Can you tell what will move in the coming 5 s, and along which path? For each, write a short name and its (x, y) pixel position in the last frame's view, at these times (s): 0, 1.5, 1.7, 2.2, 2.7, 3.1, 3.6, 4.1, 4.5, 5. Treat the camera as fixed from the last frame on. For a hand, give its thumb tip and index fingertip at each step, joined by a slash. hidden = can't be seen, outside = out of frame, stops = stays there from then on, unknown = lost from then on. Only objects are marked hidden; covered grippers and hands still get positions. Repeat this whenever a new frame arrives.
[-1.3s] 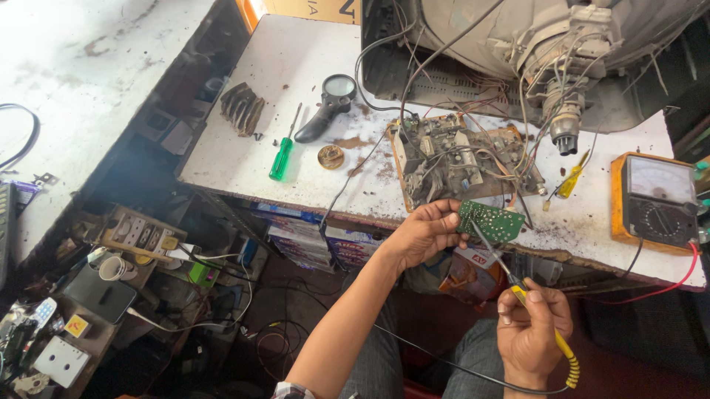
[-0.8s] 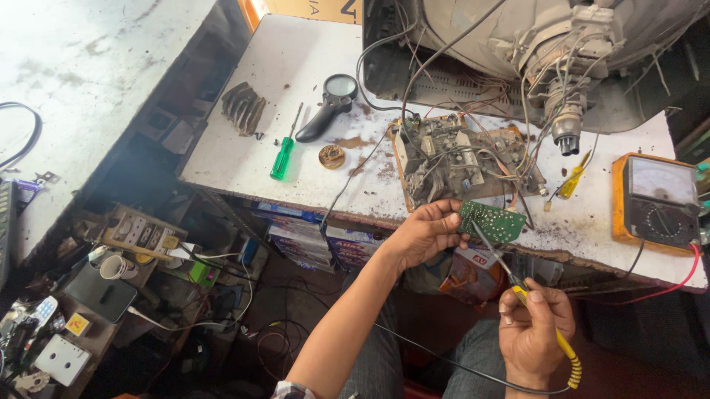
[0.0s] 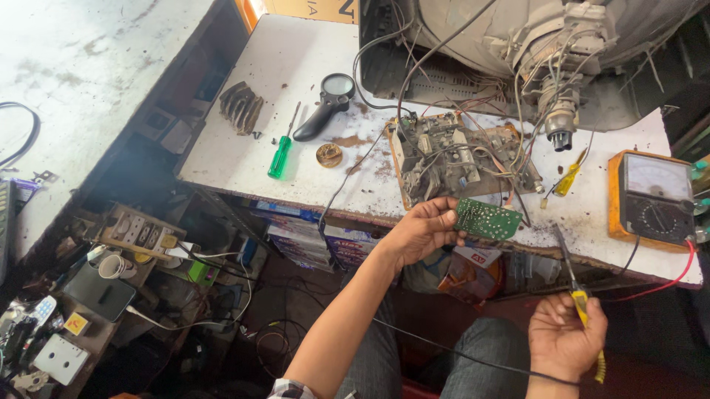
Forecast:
yellow-handled soldering iron: (580, 299) (519, 288) (547, 299) (547, 299) (519, 282) (520, 284) (519, 284) (576, 302) (535, 295) (519, 284)
right hand: (597, 302)/(582, 309) (526, 290)/(525, 282) (565, 305)/(560, 299) (565, 305)/(556, 300) (535, 285)/(530, 280) (537, 286)/(530, 281) (534, 285)/(532, 278) (588, 305)/(573, 309) (555, 300)/(545, 294) (533, 285)/(529, 282)

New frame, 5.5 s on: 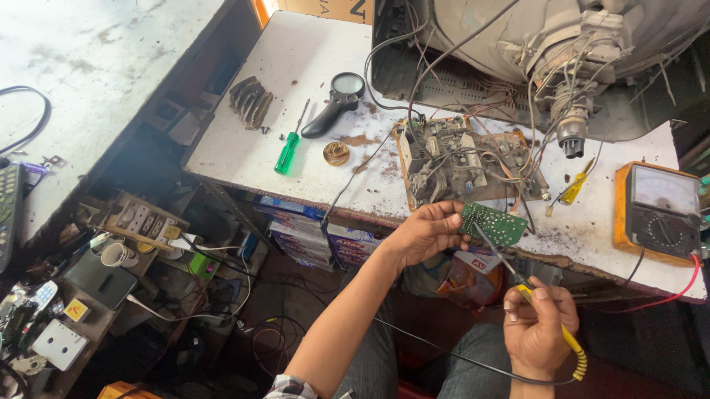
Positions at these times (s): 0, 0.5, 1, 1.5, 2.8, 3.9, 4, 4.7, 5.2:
yellow-handled soldering iron: (525, 290) (544, 301) (555, 310) (513, 297) (502, 296) (508, 293) (509, 292) (504, 294) (520, 296)
right hand: (541, 292)/(535, 287) (564, 310)/(559, 303) (574, 317)/(573, 310) (509, 305)/(516, 291) (488, 306)/(492, 296) (514, 298)/(517, 285) (514, 297)/(516, 284) (511, 296)/(514, 287) (530, 301)/(530, 291)

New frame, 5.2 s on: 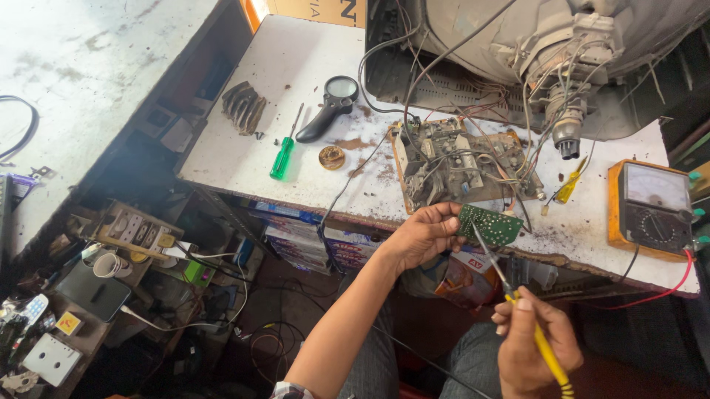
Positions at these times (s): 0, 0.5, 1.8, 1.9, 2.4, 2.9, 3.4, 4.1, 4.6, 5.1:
yellow-handled soldering iron: (515, 297) (521, 293) (578, 315) (557, 312) (521, 289) (519, 291) (570, 315) (521, 292) (519, 290) (531, 297)
right hand: (525, 302)/(525, 292) (542, 294)/(533, 287) (597, 320)/(578, 325) (577, 319)/(562, 307) (538, 288)/(530, 280) (530, 292)/(529, 283) (589, 318)/(568, 316) (539, 291)/(532, 283) (535, 291)/(527, 283) (543, 299)/(540, 290)

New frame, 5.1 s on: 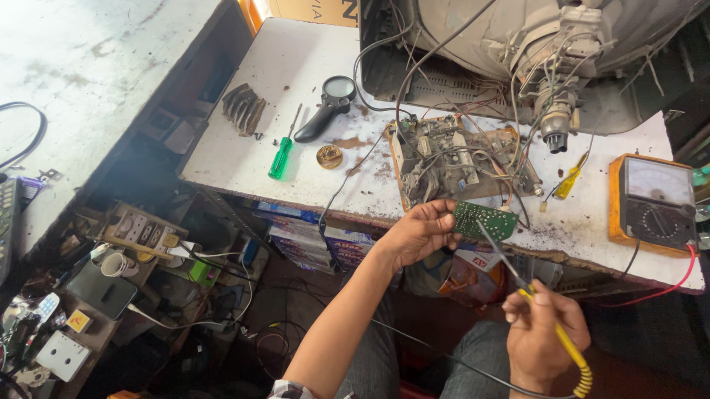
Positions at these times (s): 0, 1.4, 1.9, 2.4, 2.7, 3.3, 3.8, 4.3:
yellow-handled soldering iron: (529, 294) (516, 286) (512, 289) (576, 308) (524, 294) (517, 286) (520, 293) (569, 308)
right hand: (541, 296)/(538, 288) (533, 285)/(526, 279) (518, 294)/(520, 283) (598, 312)/(577, 317) (540, 295)/(535, 285) (533, 286)/(527, 280) (531, 298)/(530, 288) (588, 311)/(565, 311)

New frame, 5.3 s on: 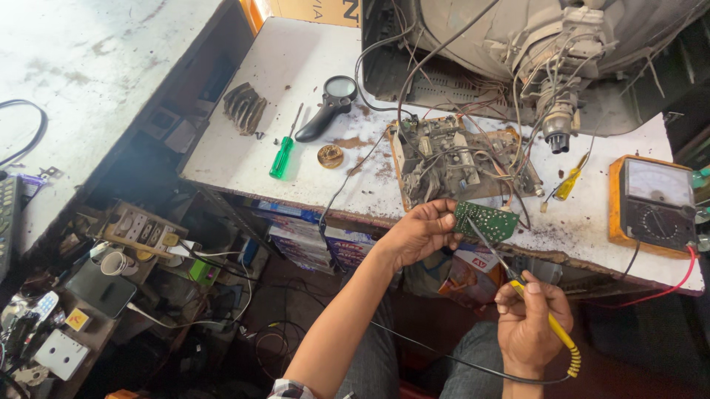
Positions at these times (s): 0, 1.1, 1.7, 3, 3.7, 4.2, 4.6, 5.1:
yellow-handled soldering iron: (518, 286) (545, 302) (518, 285) (515, 287) (511, 286) (572, 305) (527, 292) (514, 285)
right hand: (534, 287)/(527, 279) (566, 310)/(557, 300) (534, 285)/(528, 279) (531, 288)/(526, 281) (521, 288)/(520, 279) (590, 307)/(572, 313) (545, 294)/(540, 286) (530, 286)/(525, 278)

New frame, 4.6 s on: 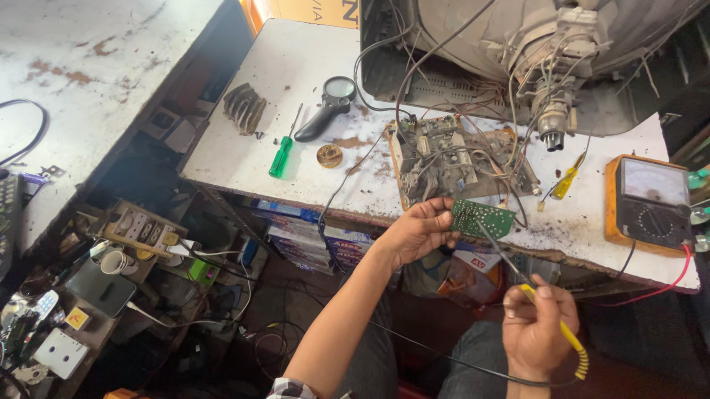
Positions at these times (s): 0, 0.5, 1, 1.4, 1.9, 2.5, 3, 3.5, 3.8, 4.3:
yellow-handled soldering iron: (528, 290) (514, 283) (512, 283) (576, 308) (557, 296) (537, 283) (520, 296) (514, 291) stops
left hand: (449, 215)/(457, 208) (450, 216)/(455, 210) (450, 217)/(456, 209) (452, 216)/(458, 210) (446, 226)/(451, 218) (457, 223)/(465, 214) stops
right hand: (546, 292)/(541, 284) (531, 284)/(526, 276) (521, 288)/(521, 277) (594, 310)/(573, 316) (570, 262)/(555, 265) (549, 280)/(532, 274) (526, 296)/(530, 284) (519, 294)/(523, 282) (520, 293)/(524, 281) (514, 286)/(518, 275)

